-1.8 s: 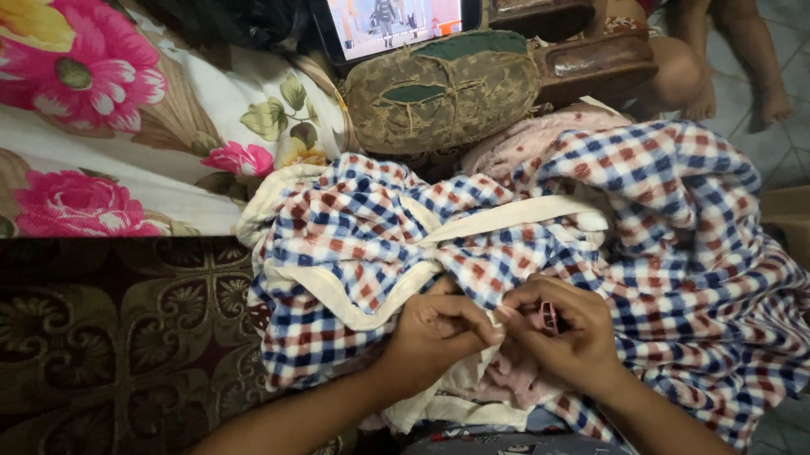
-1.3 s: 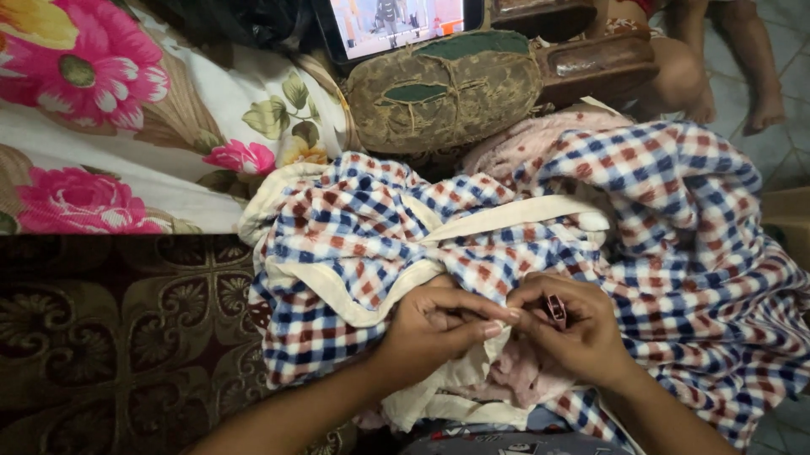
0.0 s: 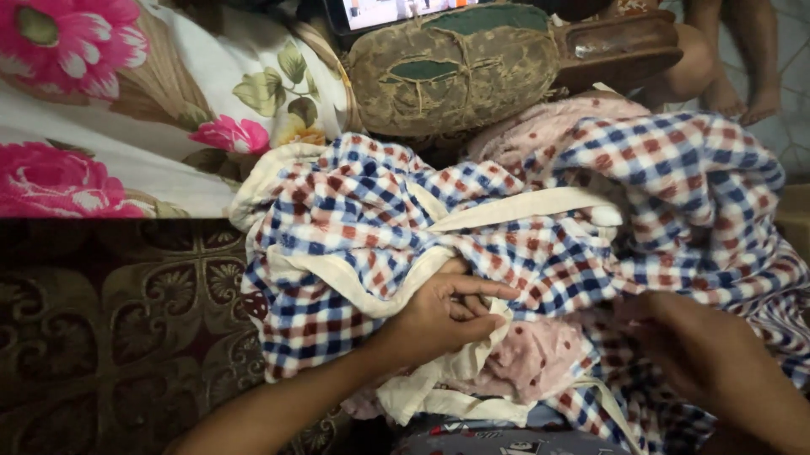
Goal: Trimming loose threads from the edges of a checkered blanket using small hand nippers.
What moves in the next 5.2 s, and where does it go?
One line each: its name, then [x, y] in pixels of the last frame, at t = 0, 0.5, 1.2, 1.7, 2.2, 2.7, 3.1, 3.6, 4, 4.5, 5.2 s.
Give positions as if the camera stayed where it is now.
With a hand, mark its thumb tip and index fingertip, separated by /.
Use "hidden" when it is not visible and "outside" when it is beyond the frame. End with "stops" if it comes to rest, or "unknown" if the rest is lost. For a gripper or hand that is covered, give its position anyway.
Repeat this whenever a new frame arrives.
small pink-handled thread nippers: [635, 329] [534, 308] [513, 307] [514, 303] [513, 304] [520, 304] [515, 309] [511, 306] [517, 304] [509, 304] [513, 310]
right hand: [647, 344]/[629, 322] [542, 314]/[549, 299] [533, 315]/[529, 302] [529, 310]/[532, 298] [529, 315]/[526, 299] [530, 307]/[537, 297] [526, 311]/[529, 299] [525, 312]/[524, 301] [528, 309]/[531, 298] [528, 308]/[523, 301] [527, 318]/[529, 305]

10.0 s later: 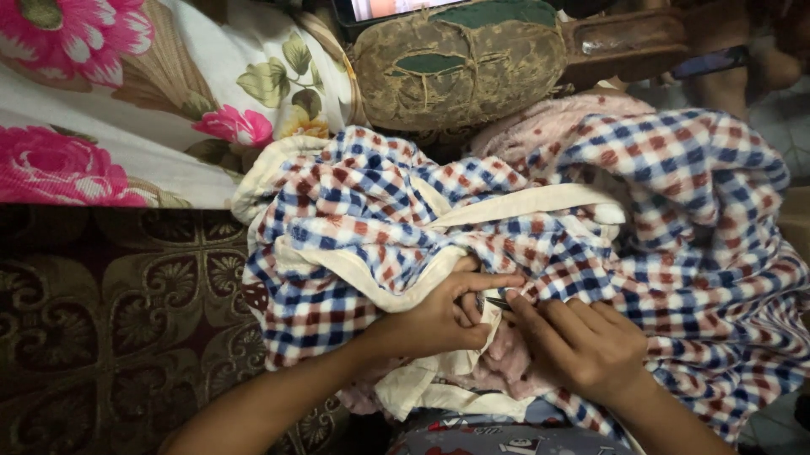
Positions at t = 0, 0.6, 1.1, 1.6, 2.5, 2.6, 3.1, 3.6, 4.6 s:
small pink-handled thread nippers: [505, 303] [508, 307] [506, 308] [502, 302] [502, 305] [505, 304] [502, 302] [507, 304] [535, 310]
left hand: [487, 338]/[521, 285] [489, 342]/[520, 285] [487, 341]/[521, 286] [489, 340]/[520, 284] [484, 345]/[519, 282] [483, 346]/[521, 282] [482, 346]/[519, 278] [484, 347]/[523, 279] [498, 334]/[515, 262]

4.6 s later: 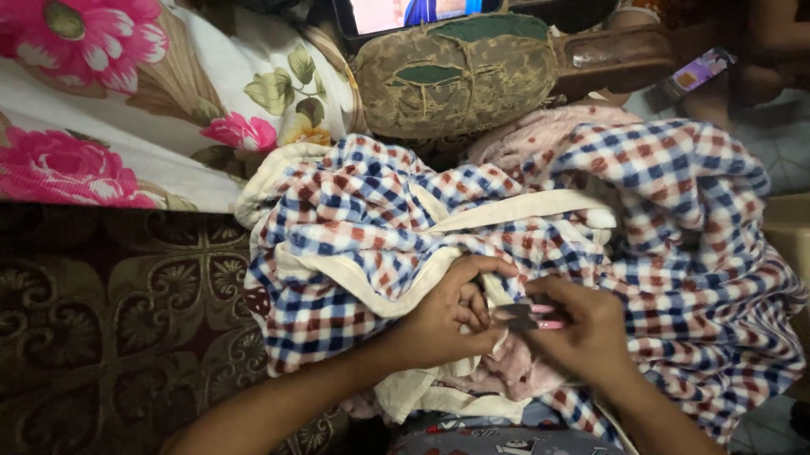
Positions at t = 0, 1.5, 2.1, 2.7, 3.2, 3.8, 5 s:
small pink-handled thread nippers: [529, 316] [577, 293] [577, 298] [573, 296] [570, 302] [562, 306] [566, 320]
left hand: [494, 339]/[509, 269] [490, 320]/[478, 305] [491, 322]/[469, 309] [493, 322]/[500, 316] [496, 312]/[506, 288] [498, 316]/[506, 285] [498, 311]/[506, 278]
right hand: [514, 317]/[522, 291] [528, 311]/[533, 300] [538, 309]/[538, 305] [539, 308]/[533, 294] [519, 312]/[533, 302] [518, 318]/[527, 304] [522, 326]/[530, 309]

